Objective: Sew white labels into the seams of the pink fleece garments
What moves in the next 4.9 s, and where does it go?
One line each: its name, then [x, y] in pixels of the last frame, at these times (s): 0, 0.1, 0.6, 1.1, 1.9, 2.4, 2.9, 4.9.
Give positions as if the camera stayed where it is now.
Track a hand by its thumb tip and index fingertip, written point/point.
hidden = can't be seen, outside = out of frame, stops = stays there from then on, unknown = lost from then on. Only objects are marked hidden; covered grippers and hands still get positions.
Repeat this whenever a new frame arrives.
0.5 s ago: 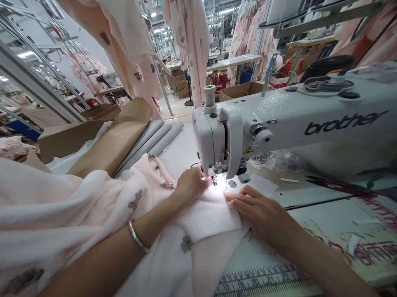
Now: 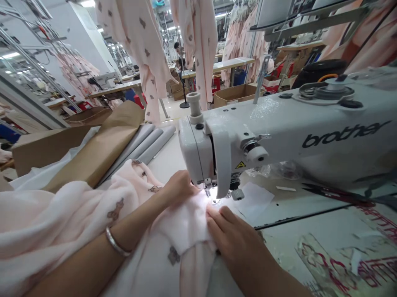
pink fleece garment with bear print: [112, 223] [113, 219] [109, 223] hidden hidden outside [82, 280] [116, 229]
right hand: [219, 229]/[206, 220] [217, 226]/[202, 214] [212, 222]/[201, 207] outside outside [222, 286]/outside [254, 273]/[242, 246] [214, 190]/[217, 194]

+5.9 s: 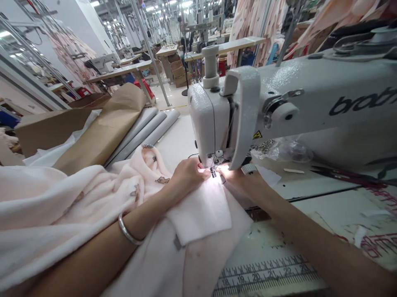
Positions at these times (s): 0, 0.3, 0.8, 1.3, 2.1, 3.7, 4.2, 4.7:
pink fleece garment with bear print: [121, 206] [119, 206] [104, 223] hidden outside [125, 202] stops
left hand: [207, 172]/[205, 173] [206, 173]/[203, 174] [209, 186]/[206, 191] outside [196, 268]/[203, 257] [211, 179]/[205, 183] [207, 178]/[199, 178] [207, 177]/[206, 177]
right hand: [220, 169]/[226, 173] [219, 168]/[223, 172] [227, 183]/[228, 187] outside [239, 282]/[227, 284] unknown

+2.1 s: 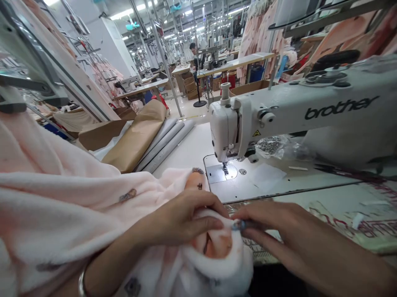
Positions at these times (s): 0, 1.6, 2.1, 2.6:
pink fleece garment with bear print: [118, 216] [162, 182] [163, 180] [160, 182]
left hand: [218, 216]/[222, 213] [225, 171]/[220, 174] [221, 172]/[215, 171] [221, 170]/[220, 171]

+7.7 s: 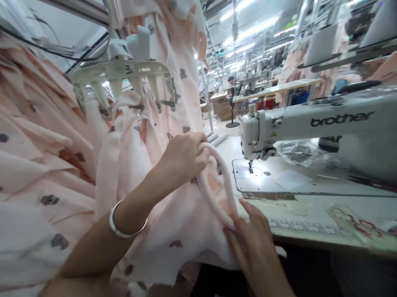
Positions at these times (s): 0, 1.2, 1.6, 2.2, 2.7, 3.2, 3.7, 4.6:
pink fleece garment with bear print: [171, 214] [204, 169] [199, 175] [197, 170] [198, 171] [202, 165] [202, 167] [198, 166]
left hand: [199, 151]/[204, 152] [252, 201]/[255, 202] [247, 191]/[243, 192] [236, 185]/[230, 185] [255, 187]/[251, 184] [259, 178]/[250, 186] [257, 182]/[254, 188] [252, 169]/[242, 171]

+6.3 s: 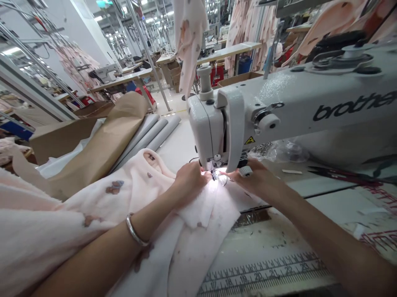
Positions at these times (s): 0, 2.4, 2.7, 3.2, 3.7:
pink fleece garment with bear print: [124, 214] [115, 213] hidden outside hidden
left hand: [208, 173]/[207, 175] [195, 166]/[194, 170] outside [165, 259]/[163, 254] [87, 289]/[97, 239]

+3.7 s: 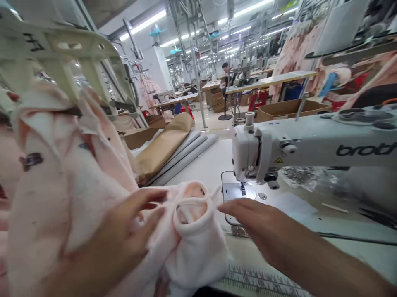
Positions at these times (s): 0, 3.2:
pink fleece garment with bear print: [124, 219] [178, 187]
left hand: [172, 209]/[171, 192] [238, 185]/[239, 185]
right hand: [251, 217]/[225, 207] [251, 185]/[257, 191]

